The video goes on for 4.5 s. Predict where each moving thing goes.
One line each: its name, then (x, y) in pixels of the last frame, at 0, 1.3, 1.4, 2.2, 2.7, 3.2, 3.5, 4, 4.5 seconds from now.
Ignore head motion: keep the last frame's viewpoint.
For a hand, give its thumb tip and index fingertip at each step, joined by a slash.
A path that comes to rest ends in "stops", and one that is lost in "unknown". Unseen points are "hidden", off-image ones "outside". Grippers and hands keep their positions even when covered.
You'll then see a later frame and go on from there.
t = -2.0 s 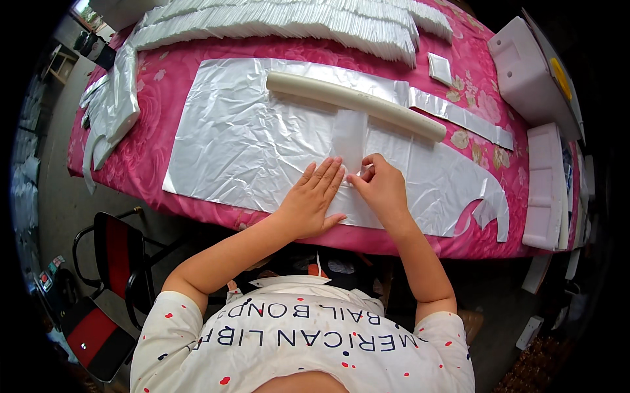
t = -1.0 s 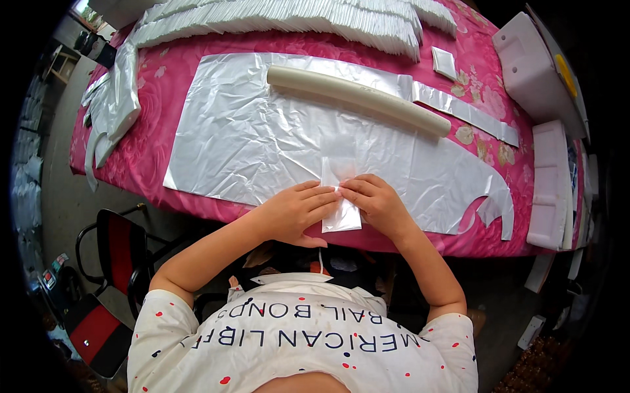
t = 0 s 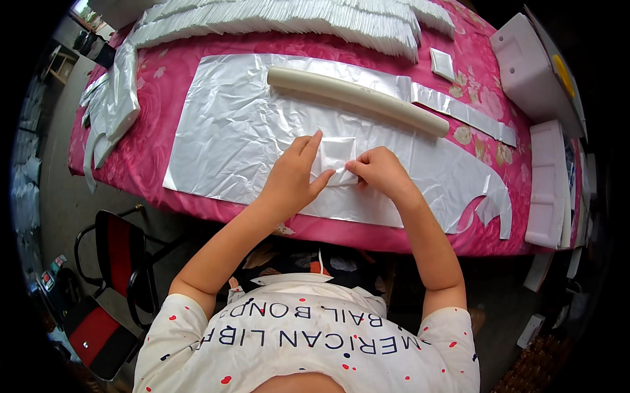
cream plastic pipe: (360, 96) (360, 96) (360, 96) (360, 96) (356, 104) (352, 141) (371, 145) (382, 158) (389, 162)
thin white plastic apron: (339, 161) (301, 187) (274, 218) (444, 66) stops
thin white plastic apron: (300, 134) (300, 134) (300, 134) (300, 134) (300, 134) (300, 134) (380, 158) (355, 150) (365, 153)
left hand: (331, 178)/(318, 135) (271, 242)/(280, 242) (263, 241)/(270, 240) (298, 227)/(296, 193) (309, 214)/(309, 177) (364, 191)/(361, 139) (378, 200)/(379, 145) (383, 218)/(394, 169) (397, 218)/(405, 173)
right hand: (349, 165)/(357, 176) (265, 199)/(274, 160) (247, 235)/(246, 198) (448, 67)/(453, 70) (405, 144)/(415, 124) (426, 204)/(446, 181) (498, 209)/(515, 205) (451, 185)/(465, 168) (480, 195)/(486, 196)

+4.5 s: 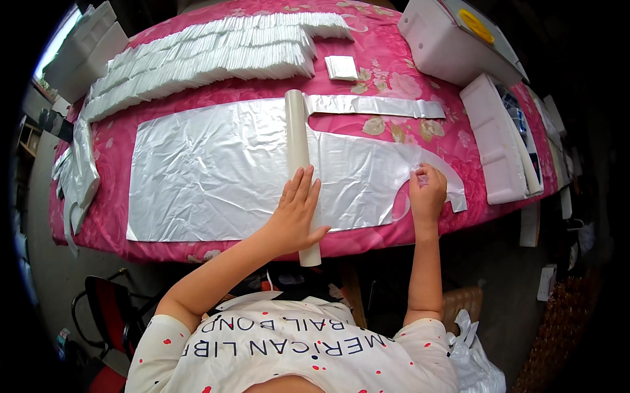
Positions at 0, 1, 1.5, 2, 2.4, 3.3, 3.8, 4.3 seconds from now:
cream plastic pipe: (301, 175) (303, 178) (303, 184) (304, 183) (304, 183) (299, 181) (188, 187) (147, 188)
thin white plastic apron: (281, 174) (265, 169) (265, 169) (272, 165) (256, 165) (247, 176) (172, 184) (141, 183)
left hand: (322, 224)/(316, 181) (258, 188)/(262, 162) (289, 202)/(287, 170) unknown
right hand: (412, 176)/(418, 176) (302, 260)/(318, 262) (296, 181)/(312, 200) (398, 90)/(391, 82) (198, 120)/(197, 116) (299, 213)/(289, 187) (175, 248)/(163, 234) (133, 196)/(133, 168)

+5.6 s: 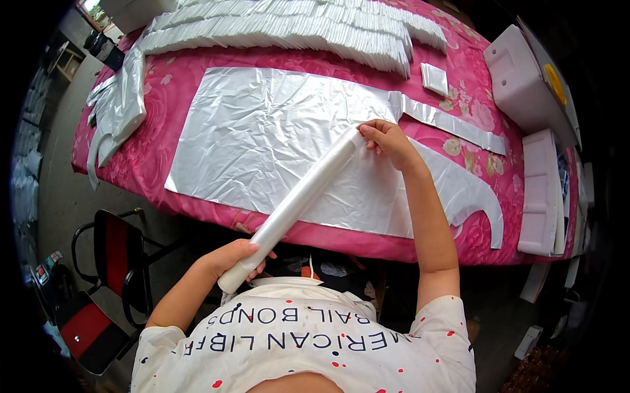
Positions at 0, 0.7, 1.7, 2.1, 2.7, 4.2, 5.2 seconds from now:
cream plastic pipe: (298, 203) (252, 247) (333, 190) (393, 158) (357, 157) (365, 115) (365, 115)
thin white plastic apron: (311, 185) (378, 155) (345, 158) (340, 163) (335, 176) (344, 149) (338, 190)
left hand: (257, 246)/(272, 259) (210, 285)/(225, 274) (322, 262)/(334, 217) (330, 268)/(341, 224) (317, 246)/(336, 227) (335, 206)/(340, 167) (318, 214)/(332, 194)
right hand: (362, 127)/(359, 131) (429, 115)/(428, 121) (370, 120)/(383, 100) (390, 169)/(395, 146) (354, 166)/(350, 141) (350, 172)/(352, 176) (353, 201)/(342, 193)

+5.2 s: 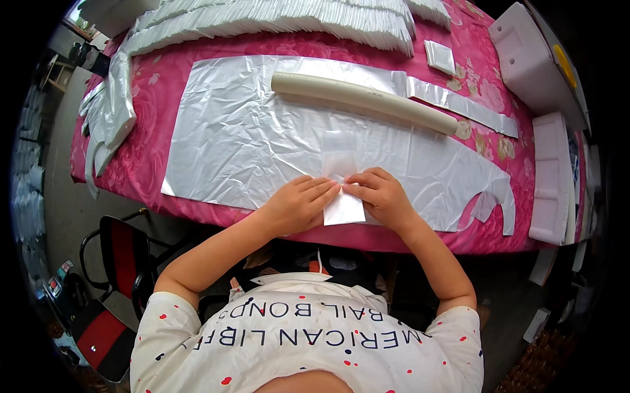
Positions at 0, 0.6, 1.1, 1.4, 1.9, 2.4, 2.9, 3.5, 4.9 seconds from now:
cream plastic pipe: (367, 98) (367, 98) (367, 98) (367, 98) (367, 98) (367, 98) (364, 103) (351, 149) (384, 170)
thin white plastic apron: (343, 183) (338, 155) (344, 163) (341, 156) (271, 225) (443, 56) stops
thin white plastic apron: (300, 138) (300, 138) (300, 138) (300, 138) (300, 138) (300, 138) (300, 138) (300, 138) (352, 145)
left hand: (323, 207)/(337, 186) (326, 162)/(313, 121) (362, 191)/(344, 132) (323, 205)/(314, 163) (263, 246)/(267, 244) (271, 233)/(271, 209) (277, 225)/(278, 201) (366, 202)/(354, 151) (390, 222)/(397, 175)
right hand: (359, 193)/(348, 185) (355, 160)/(360, 169) (358, 171)/(364, 167) (334, 159)/(340, 133) (257, 249)/(249, 226) (443, 65)/(441, 65) (409, 99)/(413, 80) (376, 211)/(382, 180) (501, 200)/(504, 197)

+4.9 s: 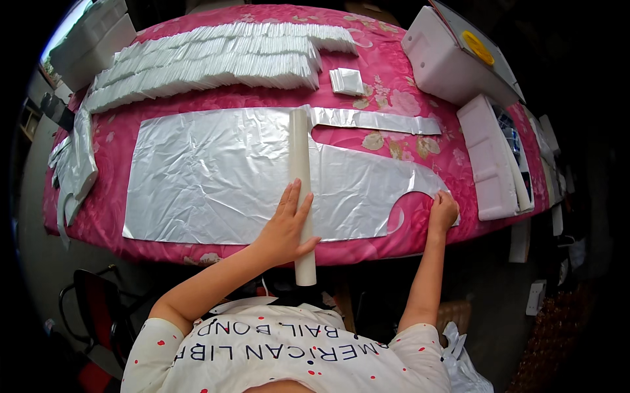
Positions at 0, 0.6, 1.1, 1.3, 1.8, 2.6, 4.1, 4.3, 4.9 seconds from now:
cream plastic pipe: (301, 195) (291, 194) (291, 194) (292, 193) (300, 198) (299, 197) (250, 194) (194, 196) (149, 190)
thin white plastic apron: (279, 180) (263, 184) (252, 182) (253, 181) (253, 181) (263, 175) (228, 181) (180, 187) (141, 181)
left hand: (316, 239)/(311, 195) (230, 195)/(233, 190) (154, 186)/(154, 170) (222, 188)/(229, 167) (287, 208)/(285, 176) (285, 210)/(283, 178) (196, 137)/(204, 128) (137, 192)/(144, 181) (175, 264)/(145, 243)
right hand: (437, 195)/(439, 192) (320, 224)/(327, 204) (356, 226)/(364, 219) (288, 277)/(304, 273) (296, 274)/(311, 273) (397, 99)/(391, 91) (230, 246)/(214, 216) (187, 277)/(168, 257) (139, 202)/(144, 171)

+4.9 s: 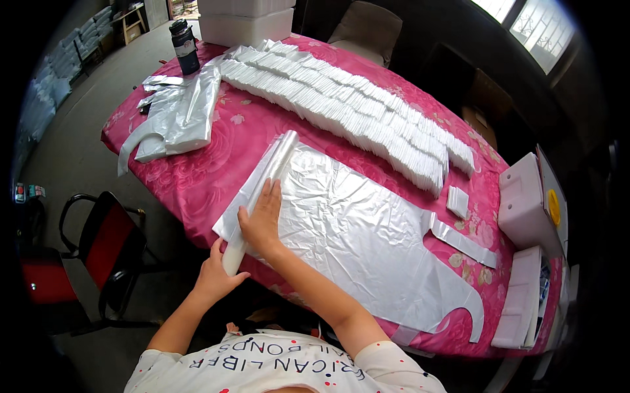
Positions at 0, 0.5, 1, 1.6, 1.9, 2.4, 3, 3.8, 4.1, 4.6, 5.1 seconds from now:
cream plastic pipe: (258, 198) (359, 228) (310, 283) (292, 293) (267, 303) (343, 254) (353, 249) (361, 243) (383, 208) stops
thin white plastic apron: (258, 187) (380, 213) (342, 262) (354, 253) (379, 247) (357, 252) (356, 251) (353, 257) (352, 257) (338, 297) (357, 258)
left hand: (249, 277)/(226, 241) (309, 283)/(320, 270) (288, 307)/(287, 311) (263, 319)/(275, 321) (225, 318)/(236, 311) (316, 279)/(337, 272) (323, 331)/(342, 303) (322, 314)/(342, 301) (318, 313)/(339, 302) (319, 308)/(344, 292) (345, 265)/(347, 237)
right hand: (243, 204)/(265, 179) (342, 227)/(344, 215) (394, 216)/(394, 214) (398, 215)/(396, 218) (424, 215)/(424, 219) (392, 212)/(395, 214) (369, 272)/(370, 251) (387, 256)/(383, 238) (396, 234)/(394, 214) (351, 291)/(348, 274) (361, 268)/(360, 266)

